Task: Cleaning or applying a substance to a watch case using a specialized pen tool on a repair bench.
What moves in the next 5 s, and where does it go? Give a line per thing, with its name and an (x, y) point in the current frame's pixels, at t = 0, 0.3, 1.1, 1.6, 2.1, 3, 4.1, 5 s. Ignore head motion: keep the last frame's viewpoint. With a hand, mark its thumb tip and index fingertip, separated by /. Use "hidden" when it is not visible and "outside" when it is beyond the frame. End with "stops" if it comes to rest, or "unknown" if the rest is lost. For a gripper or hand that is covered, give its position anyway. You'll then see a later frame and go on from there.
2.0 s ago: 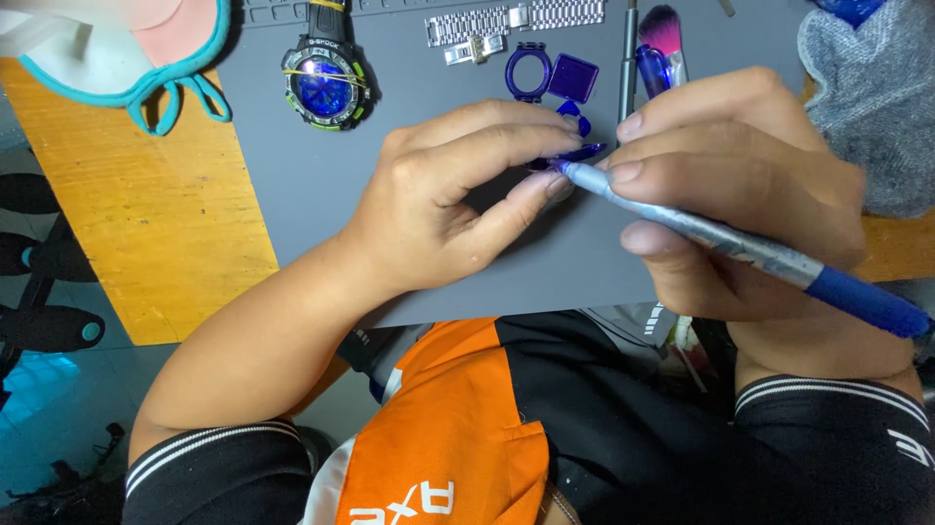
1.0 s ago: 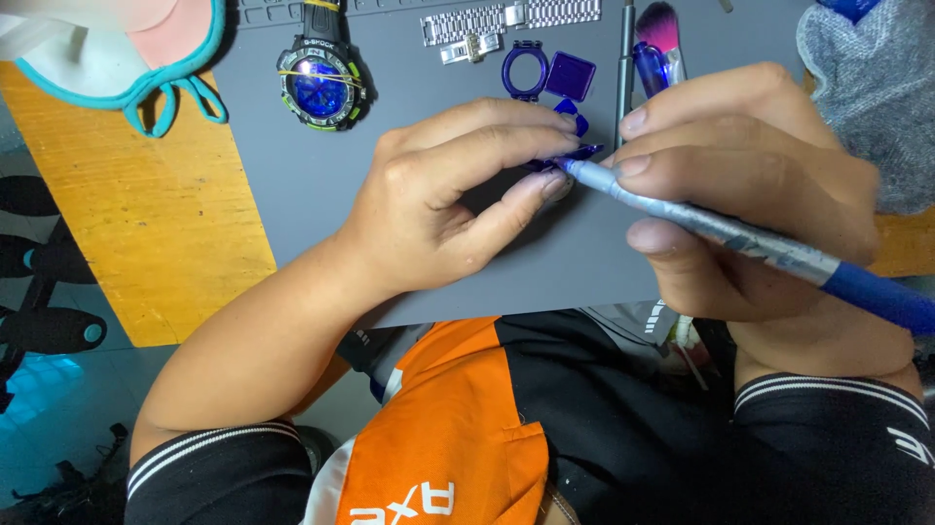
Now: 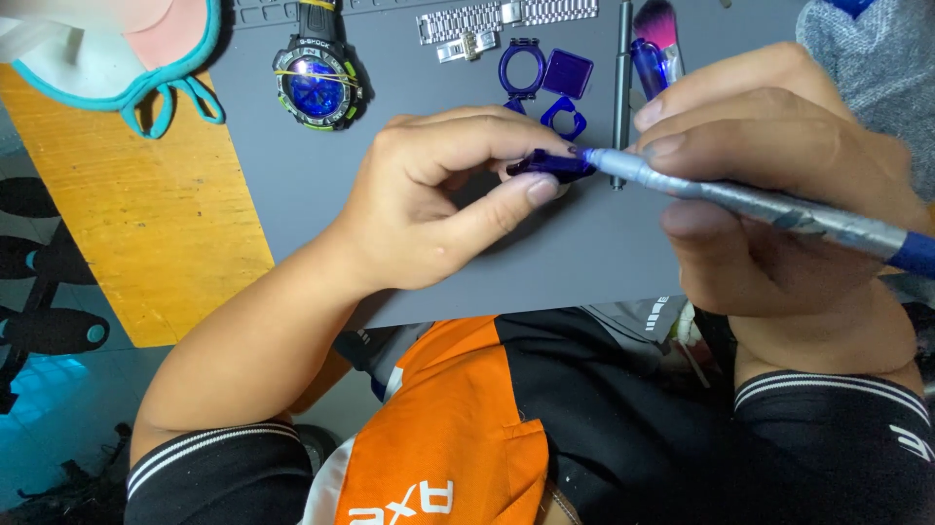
blue rectangular watch case: (555, 165) (555, 203) (563, 206) (568, 195) (566, 193) (567, 208) (558, 181) (558, 181)
blue and silver marker pen: (767, 209) (769, 207) (760, 234) (751, 236) (754, 233) (678, 186) (767, 292) (765, 279)
left hand: (553, 183)/(569, 150) (537, 213)/(570, 200) (546, 223)/(575, 199) (553, 215)/(579, 181) (550, 209)/(577, 177) (536, 278)/(584, 160) (554, 213)/(565, 114) (559, 202)/(567, 123)
right hand: (657, 216)/(652, 154) (675, 225)/(651, 172) (644, 250)/(637, 189) (634, 231)/(627, 180) (642, 220)/(633, 170) (570, 255)/(626, 148) (666, 290)/(658, 225) (659, 287)/(642, 208)

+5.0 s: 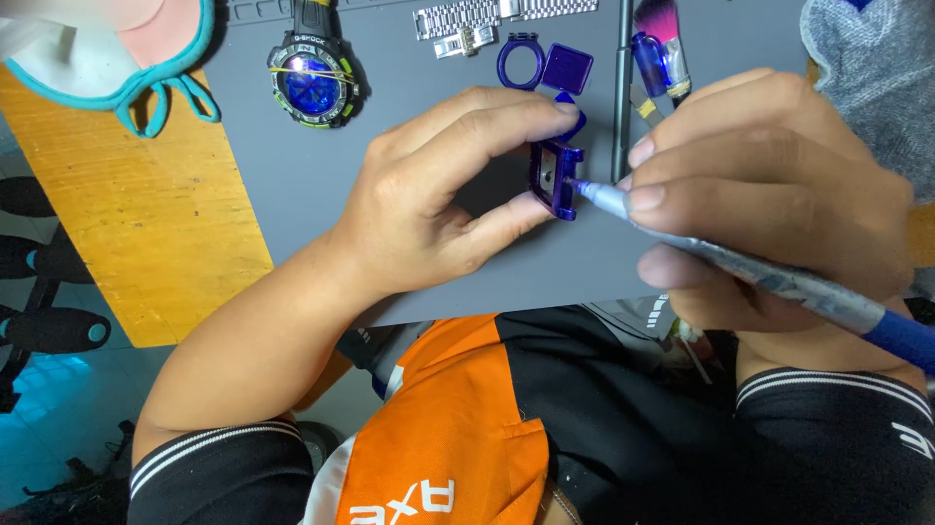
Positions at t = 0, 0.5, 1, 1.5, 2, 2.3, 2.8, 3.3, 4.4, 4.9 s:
blue and silver marker pen: (767, 277) (770, 233) (772, 239) (777, 245) (776, 254) (785, 240) (773, 260) (760, 269) (761, 270) (756, 263)
left hand: (556, 199)/(565, 118) (554, 195)/(567, 118) (553, 192)/(568, 118) (556, 196)/(570, 122) (562, 208)/(572, 122) (562, 208)/(573, 125) (579, 225)/(572, 125) (580, 221)/(573, 119) (571, 221)/(563, 118) (540, 176)/(560, 118)
right hand: (658, 285)/(641, 205) (661, 254)/(634, 203) (662, 268)/(648, 178) (667, 270)/(650, 200) (668, 285)/(654, 214) (673, 262)/(653, 188) (657, 252)/(647, 170) (641, 237)/(647, 174) (654, 257)/(649, 172) (656, 284)/(632, 216)

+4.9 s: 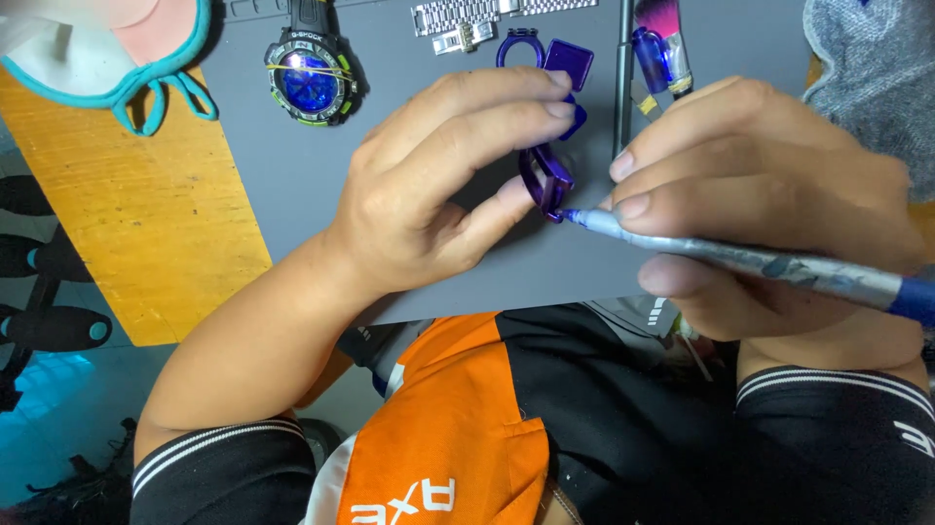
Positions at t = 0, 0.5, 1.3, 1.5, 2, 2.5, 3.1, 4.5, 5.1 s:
blue rectangular watch case: (546, 179) (545, 189) (547, 188) (546, 187) (550, 187) (540, 162) (536, 151) (574, 204) (560, 192)
blue and silver marker pen: (760, 262) (750, 249) (758, 244) (765, 238) (767, 240) (803, 221) (743, 158) (677, 201) (668, 200)
left hand: (541, 175)/(562, 116) (531, 181)/(561, 127) (541, 179)/(565, 127) (539, 183)/(561, 130) (547, 194)/(564, 127) (563, 220)/(560, 109) (545, 226)/(562, 106) (560, 241)/(569, 113) (551, 224)/(562, 109)
right hand: (658, 284)/(634, 216) (641, 279)/(617, 220) (653, 274)/(627, 208) (660, 279)/(629, 207) (661, 283)/(633, 204) (728, 201)/(688, 177) (658, 181)/(694, 99) (570, 253)/(655, 186) (549, 251)/(643, 189)

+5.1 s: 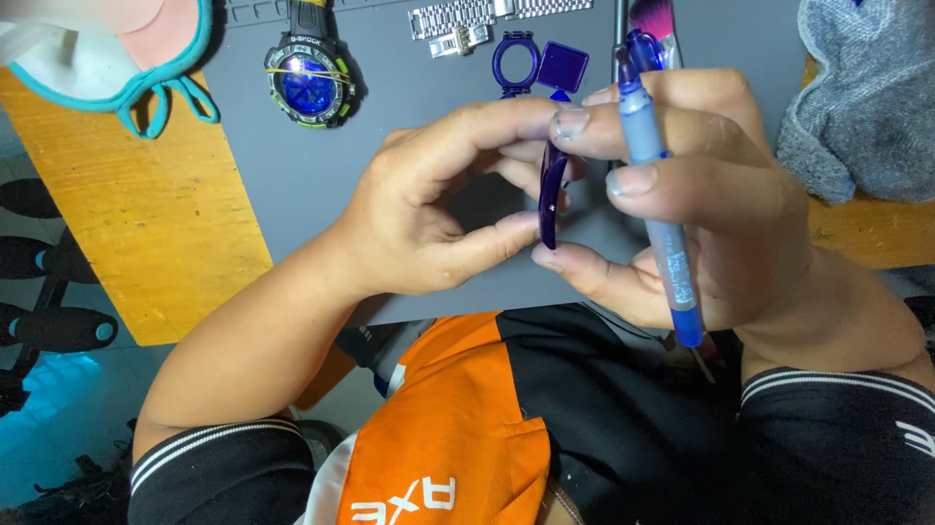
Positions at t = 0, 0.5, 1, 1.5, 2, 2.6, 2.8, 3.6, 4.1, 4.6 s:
blue rectangular watch case: (552, 193) (552, 196) (535, 165) (535, 169) (530, 135) (531, 116) (531, 114) (543, 144) (545, 129) (538, 139)
blue and silver marker pen: (657, 200) (657, 199) (709, 174) (742, 247) (721, 126) (723, 118) (721, 121) (756, 189) stops
left hand: (544, 223)/(554, 112) (546, 230)/(561, 122) (541, 203)/(550, 89) (538, 206)/(545, 98) (550, 194)/(538, 67) (520, 148)/(535, 44) (533, 164)/(540, 59) (542, 177)/(550, 94) (544, 179)/(547, 72) (547, 183)/(549, 82)
right hand: (544, 251)/(632, 189) (544, 240)/(628, 192) (593, 249)/(700, 144) (648, 258)/(631, 193) (637, 138)/(671, 46) (628, 140)/(670, 33) (629, 140)/(667, 39) (669, 200)/(636, 151) (674, 207)/(648, 153) (674, 212)/(648, 140)

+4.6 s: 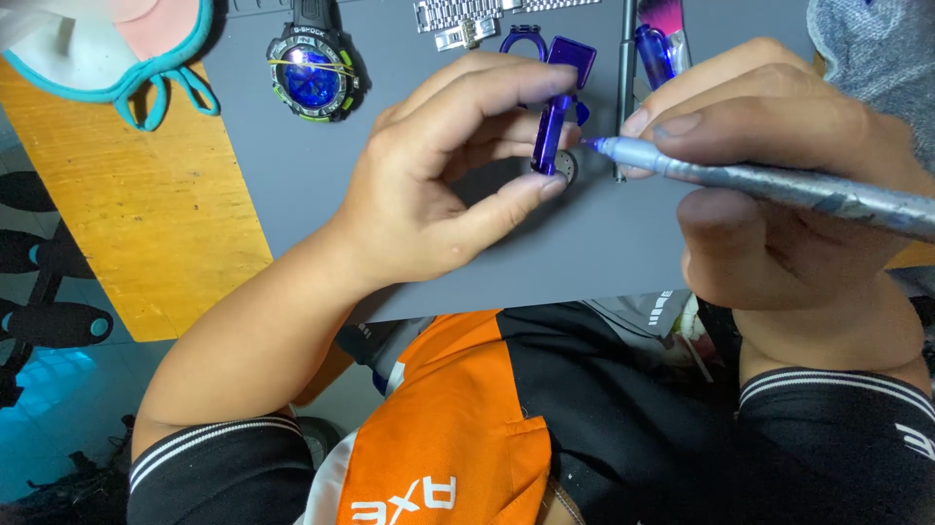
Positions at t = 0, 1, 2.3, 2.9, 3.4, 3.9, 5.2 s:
blue rectangular watch case: (551, 134) (554, 165) (557, 175) (548, 145) (547, 147) (547, 146) (555, 173)
blue and silver marker pen: (782, 184) (755, 222) (762, 214) (761, 240) (752, 245) (754, 247) (775, 224)
left hand: (559, 180)/(564, 76) (550, 181)/(574, 111) (541, 183)/(573, 125) (561, 176)/(559, 92) (556, 172)/(559, 95) (558, 175)/(556, 92) (549, 187)/(566, 117)
right hand: (694, 210)/(666, 136) (647, 239)/(628, 178) (659, 231)/(628, 181) (660, 258)/(637, 182) (655, 261)/(635, 190) (653, 264)/(635, 196) (668, 245)/(648, 166)

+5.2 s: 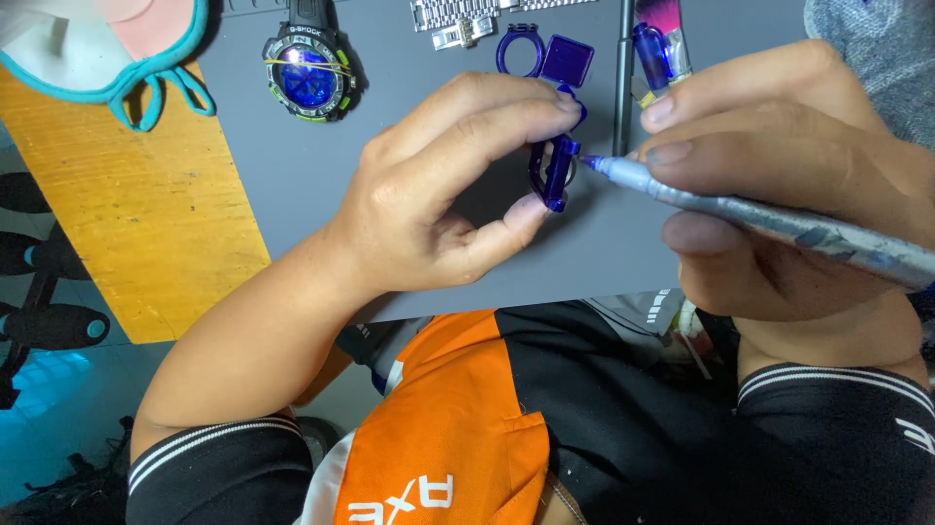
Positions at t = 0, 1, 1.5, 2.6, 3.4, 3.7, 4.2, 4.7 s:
blue rectangular watch case: (554, 172) (560, 169) (557, 166) (560, 166) (548, 151) (550, 150) (550, 155) (552, 159)
blue and silver marker pen: (774, 223) (821, 246) (806, 244) (816, 270) (770, 275) (748, 259) stops
left hand: (548, 187)/(565, 116) (554, 182)/(572, 110) (553, 183)/(568, 106) (559, 194)/(573, 110) (568, 206)/(556, 101) (565, 206)/(555, 101) (565, 213)/(558, 109) (572, 208)/(560, 109)
right hand: (668, 244)/(647, 165) (668, 214)/(659, 171) (661, 210)/(654, 163) (676, 230)/(673, 156) (662, 237)/(652, 179) (660, 209)/(647, 163) (657, 199)/(650, 174) (648, 204)/(641, 179)

